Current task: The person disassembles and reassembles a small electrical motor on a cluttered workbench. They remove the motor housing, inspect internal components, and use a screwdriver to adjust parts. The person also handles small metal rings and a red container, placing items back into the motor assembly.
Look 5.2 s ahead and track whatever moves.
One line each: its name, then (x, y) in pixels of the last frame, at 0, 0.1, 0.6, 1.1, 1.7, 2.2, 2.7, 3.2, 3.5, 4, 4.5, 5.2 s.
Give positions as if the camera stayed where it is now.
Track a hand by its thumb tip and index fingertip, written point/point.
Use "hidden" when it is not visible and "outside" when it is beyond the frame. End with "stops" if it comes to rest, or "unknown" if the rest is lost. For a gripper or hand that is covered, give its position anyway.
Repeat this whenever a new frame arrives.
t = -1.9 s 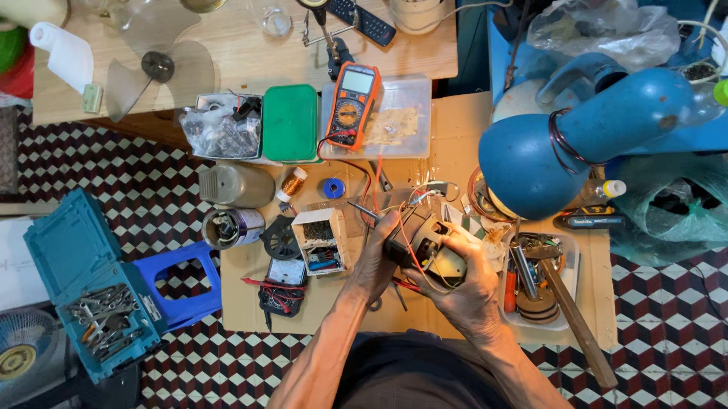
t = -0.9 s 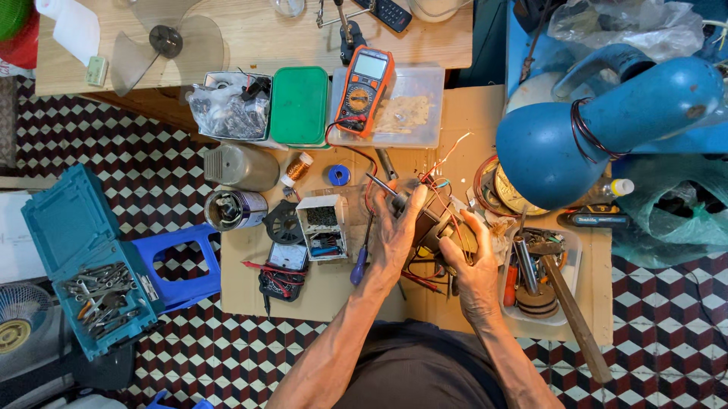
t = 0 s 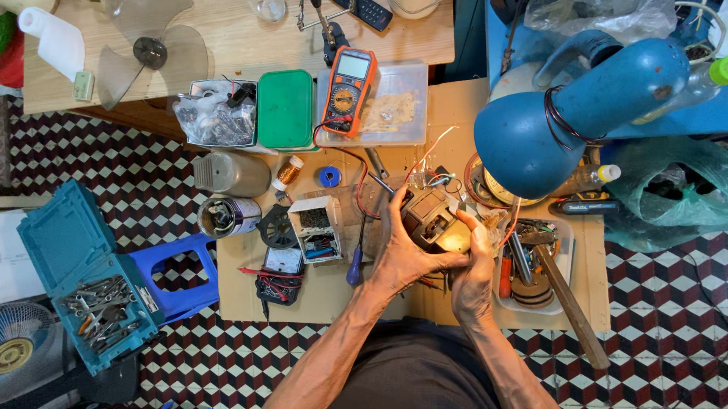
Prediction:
small metal electric fan motor with shaft and wires: (433, 222) (431, 222) (436, 231) (441, 286) (459, 224) (465, 193) (455, 200) (425, 207) (408, 217) (388, 236) (386, 244) (402, 252)
left hand: (465, 262)/(404, 184) (461, 260)/(401, 183) (461, 278)/(416, 194) (441, 339)/(440, 247) (472, 260)/(453, 186) (482, 222)/(457, 159) (469, 231)/(448, 170) (432, 212)/(409, 186) (401, 214)/(407, 207) (374, 232)/(371, 219) (352, 261)/(356, 249) (376, 277)/(364, 253)
right hand: (482, 235)/(460, 212) (480, 234)/(457, 213) (497, 248)/(471, 229) (475, 210)/(463, 209) (427, 177)/(431, 188) (432, 158)/(435, 167) (418, 162)/(423, 171) (459, 155)/(447, 161) (441, 227)/(440, 212) (389, 261)/(411, 222) (412, 258)/(412, 230) (439, 263)/(421, 245)

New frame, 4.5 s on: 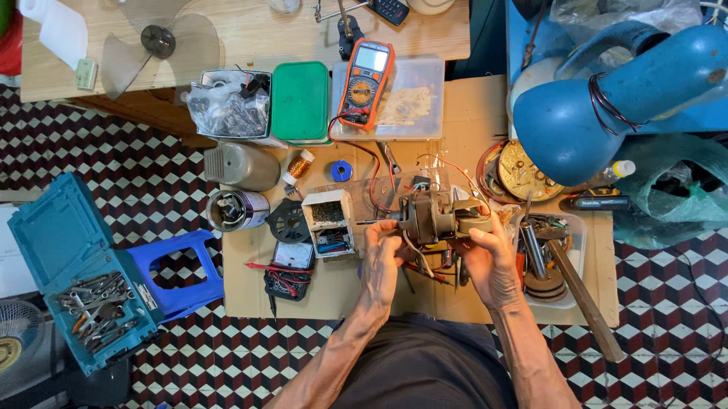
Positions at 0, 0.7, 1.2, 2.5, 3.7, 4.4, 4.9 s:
small metal electric fan motor with shaft and wires: (436, 217) (458, 226) (447, 242) (395, 240) (425, 247) (396, 260) (374, 258)
left hand: (393, 238)/(393, 226) (432, 253)/(409, 228) (432, 255)/(451, 252) (400, 246)/(393, 236) (451, 260)/(411, 226) (420, 271)/(383, 235) (399, 266)/(371, 237)
right hand: (476, 232)/(469, 200) (503, 241)/(476, 221) (494, 251)/(463, 236) (424, 241)/(429, 221) (443, 262)/(454, 260) (408, 260)/(433, 285) (384, 272)/(400, 278)

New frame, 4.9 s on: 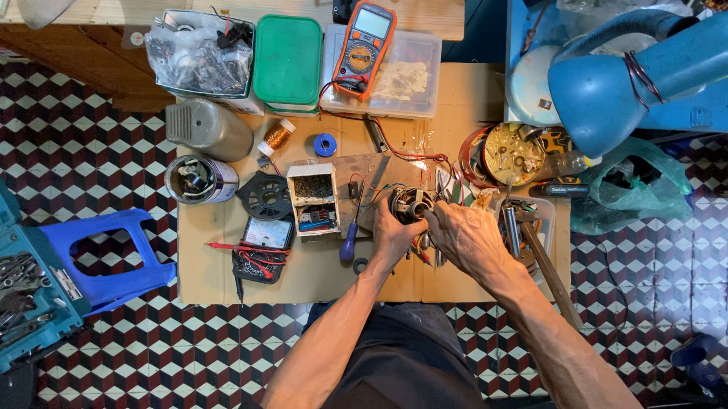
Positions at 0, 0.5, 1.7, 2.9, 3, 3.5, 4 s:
small metal electric fan motor with shaft and wires: (407, 206) (399, 205) (384, 189) (446, 190) (445, 191) (440, 200) (441, 197)
left hand: (435, 215)/(395, 187) (421, 215)/(393, 191) (402, 201)/(386, 180) (454, 211)/(425, 166) (453, 211)/(424, 166) (450, 221)/(415, 176) (454, 219)/(418, 176)
right hand: (427, 216)/(443, 224) (415, 211)/(432, 213) (397, 185)/(413, 194) (480, 223)/(485, 228) (476, 221)/(484, 231) (466, 229)/(474, 241) (464, 226)/(468, 237)

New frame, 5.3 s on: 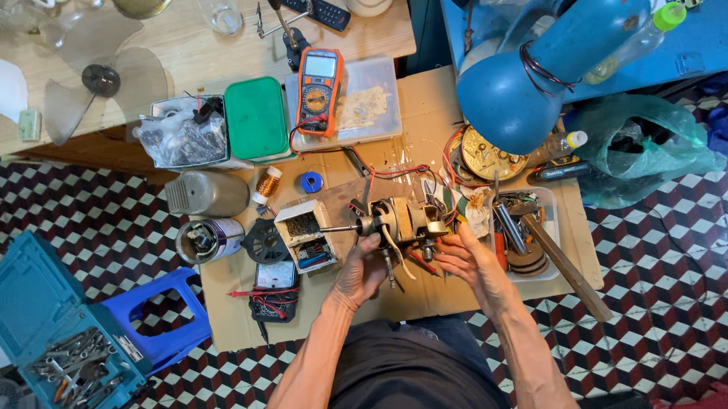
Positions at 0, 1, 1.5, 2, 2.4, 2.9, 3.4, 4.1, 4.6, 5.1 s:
small metal electric fan motor with shaft and wires: (404, 222) (467, 171) (470, 161) (462, 146) (457, 137) (450, 143) (455, 150) (451, 131) stops
left hand: (379, 236)/(393, 226) (435, 180)/(425, 143) (440, 147)/(444, 137) (443, 131)/(444, 121) (442, 116)/(442, 104) (438, 119)/(437, 109) (445, 137)/(448, 117) (446, 112)/(452, 96) stops
right hand: (468, 229)/(447, 236) (495, 191)/(476, 168) (494, 183)/(475, 167) (483, 166)/(458, 155) (484, 162)/(449, 151) (476, 160)/(442, 155) (484, 157)/(463, 149) (474, 135)/(440, 132) (476, 136)/(440, 132) (468, 142)/(437, 142)

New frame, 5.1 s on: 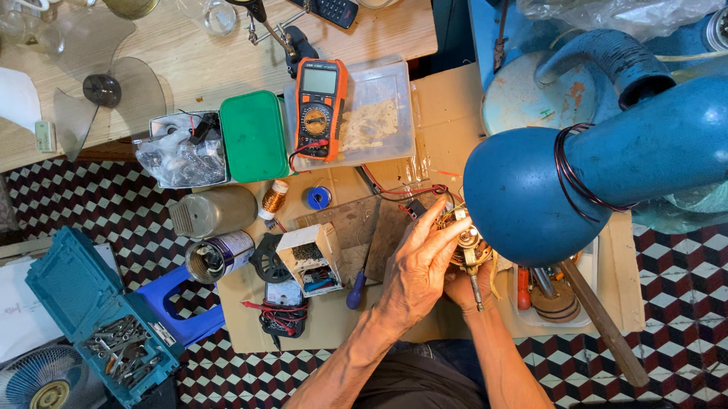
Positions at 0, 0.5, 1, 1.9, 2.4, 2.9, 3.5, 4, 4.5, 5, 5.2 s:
small metal electric fan motor with shaft and wires: (469, 240) (448, 233) (418, 275) (397, 318) (411, 291) (411, 265) (407, 263) (406, 272) (418, 273) stops
left hand: (455, 243)/(466, 219) (438, 245)/(433, 213) (383, 263)/(391, 239) (342, 290)/(375, 277) (350, 268)/(383, 256) (351, 247)/(380, 235) (349, 240)/(365, 237) (352, 240)/(361, 235) (349, 239)/(363, 236) (357, 235)/(364, 239) (358, 235)/(363, 237)
right hand: (494, 230)/(457, 216) (484, 235)/(460, 212) (424, 294)/(452, 263) (396, 375)/(431, 308) (419, 333)/(437, 278) (422, 294)/(434, 251) (423, 291)/(436, 255) (418, 304)/(435, 265) (428, 300)/(443, 263) (432, 307)/(450, 265) (431, 308)/(449, 267)

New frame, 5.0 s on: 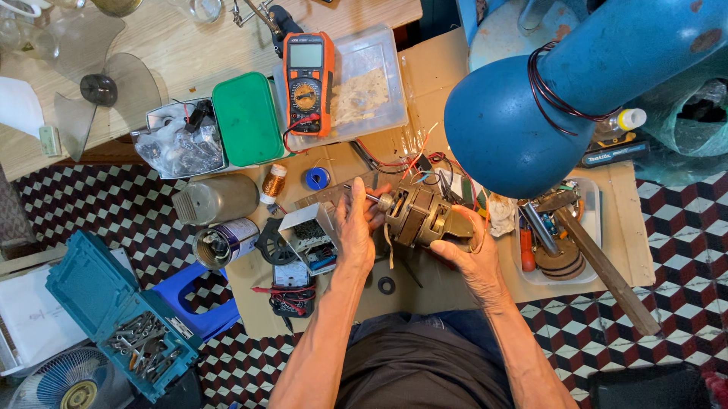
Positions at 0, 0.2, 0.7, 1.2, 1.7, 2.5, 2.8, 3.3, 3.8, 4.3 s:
left hand: (356, 183)/(364, 189) (357, 183)/(364, 188) (369, 191)/(378, 191) (368, 192)/(376, 189) (373, 189)/(376, 190) (369, 198)/(380, 190) (369, 194)/(380, 195) (375, 196)/(382, 189) (400, 212)/(391, 195) (400, 230)/(372, 201)

